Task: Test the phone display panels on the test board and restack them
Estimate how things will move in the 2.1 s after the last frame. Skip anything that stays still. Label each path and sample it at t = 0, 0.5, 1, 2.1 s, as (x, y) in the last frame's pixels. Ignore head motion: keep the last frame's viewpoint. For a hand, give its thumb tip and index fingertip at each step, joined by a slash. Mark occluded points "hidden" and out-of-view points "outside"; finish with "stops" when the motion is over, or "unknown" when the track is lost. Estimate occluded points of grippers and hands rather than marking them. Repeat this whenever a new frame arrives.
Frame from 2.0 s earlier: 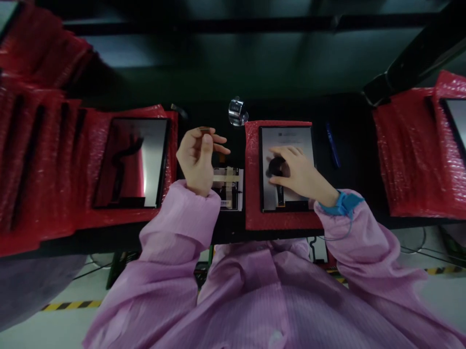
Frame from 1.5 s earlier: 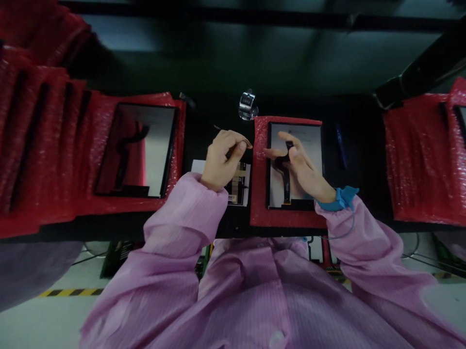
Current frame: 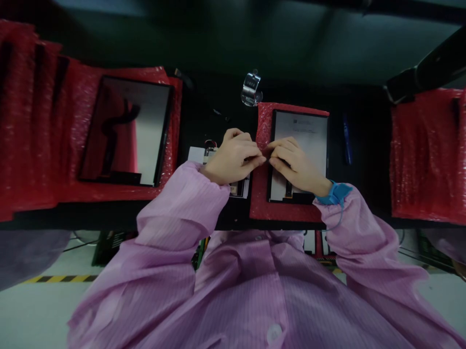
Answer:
left hand: (263, 157)/(259, 165) (264, 158)/(259, 163) (240, 189)/(241, 177) (278, 199)/(279, 189)
right hand: (269, 160)/(269, 165) (267, 162)/(269, 167) (284, 150)/(274, 143) (318, 193)/(323, 177)

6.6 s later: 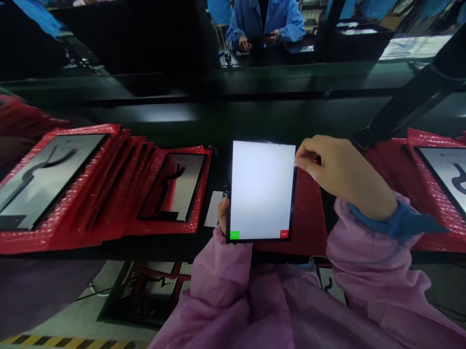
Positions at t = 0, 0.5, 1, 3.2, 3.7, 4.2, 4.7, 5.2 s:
display panel with black ribbon: (261, 191) (260, 190) (258, 190) hidden (263, 184) (262, 186) (267, 184) (284, 194)
clear protective film: (265, 189) (271, 191) (281, 196) hidden hidden (290, 196) hidden hidden

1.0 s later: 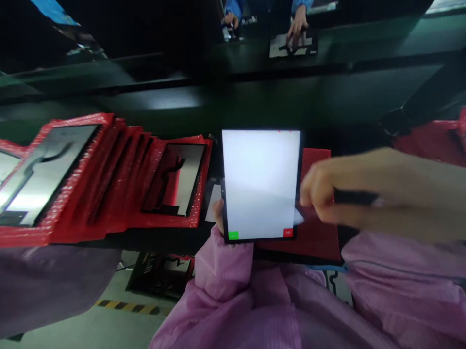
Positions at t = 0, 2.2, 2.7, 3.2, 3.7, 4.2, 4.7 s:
display panel with black ribbon: (261, 185) hidden (267, 180) (265, 181) (270, 181) (290, 191) (290, 190)
clear protective film: (280, 208) hidden hidden (297, 195) hidden hidden hidden

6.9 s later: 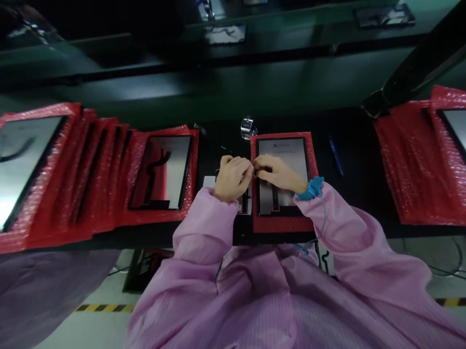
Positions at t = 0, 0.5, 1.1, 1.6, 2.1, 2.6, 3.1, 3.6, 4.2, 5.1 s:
display panel with black ribbon: (283, 176) (283, 176) (280, 177) (285, 177) (197, 173) (164, 171) (160, 173) stops
red bubble-wrap sleeve: (284, 183) (284, 183) (285, 186) (286, 183) (200, 182) (166, 177) (161, 179) stops
display panel on red bubble sleeve: (455, 138) (455, 138) (455, 138) (455, 138) (455, 138) (455, 138) (455, 138) (455, 138) (455, 138) (465, 177)
left hand: (250, 167)/(250, 175) (247, 160)/(246, 171) (280, 217)/(276, 193) (273, 214)/(250, 187) (169, 203)/(159, 185) (137, 191)/(134, 182) (166, 209)/(143, 202) (160, 219)/(137, 214) (348, 224)/(350, 212) unknown
right hand: (258, 173)/(257, 175) (254, 167)/(258, 175) (302, 135)/(298, 138) (313, 120)/(318, 127) (302, 121)/(292, 133) (252, 142)/(255, 116) (248, 135)/(245, 115) (271, 169)/(269, 143) outside outside

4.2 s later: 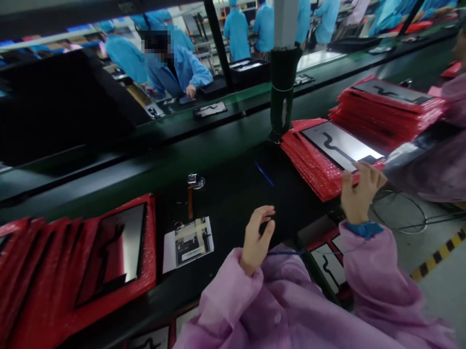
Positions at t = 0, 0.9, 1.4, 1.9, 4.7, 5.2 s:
display panel on red bubble sleeve: (341, 146) (331, 159) (277, 183) (242, 211) (236, 208) (236, 208)
stack of panels in red sleeves: (328, 165) (328, 165) (328, 165) (328, 165) (327, 153) (309, 160)
right hand: (348, 169)/(351, 161) (362, 175)/(367, 174) (309, 207)/(313, 200) (263, 220)/(268, 214) unknown

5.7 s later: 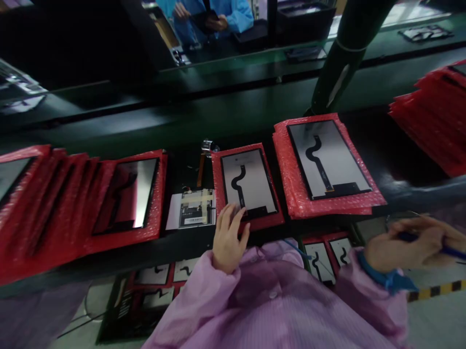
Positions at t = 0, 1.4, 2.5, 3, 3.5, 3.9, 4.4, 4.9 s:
blue pen: (433, 246) (270, 211) (282, 216) (377, 174) (384, 178) (276, 218) (236, 210) (248, 165)
blue pen cap: hidden (212, 243) (223, 235) (216, 239) (215, 239) (226, 239) (200, 239) (241, 186)
left hand: (247, 222)/(247, 209) (209, 245)/(220, 249) (225, 232)/(225, 230) (223, 235)/(218, 232) (221, 234)/(217, 231) (232, 236)/(237, 234) (208, 233)/(220, 236) (200, 184)/(200, 193)
right hand: (333, 195)/(325, 190) (251, 201)/(247, 203) (267, 204)/(268, 203) (344, 166)/(351, 181) (347, 169)/(355, 185) (253, 207)/(252, 228) (203, 214)/(202, 229) (230, 171)/(228, 167)

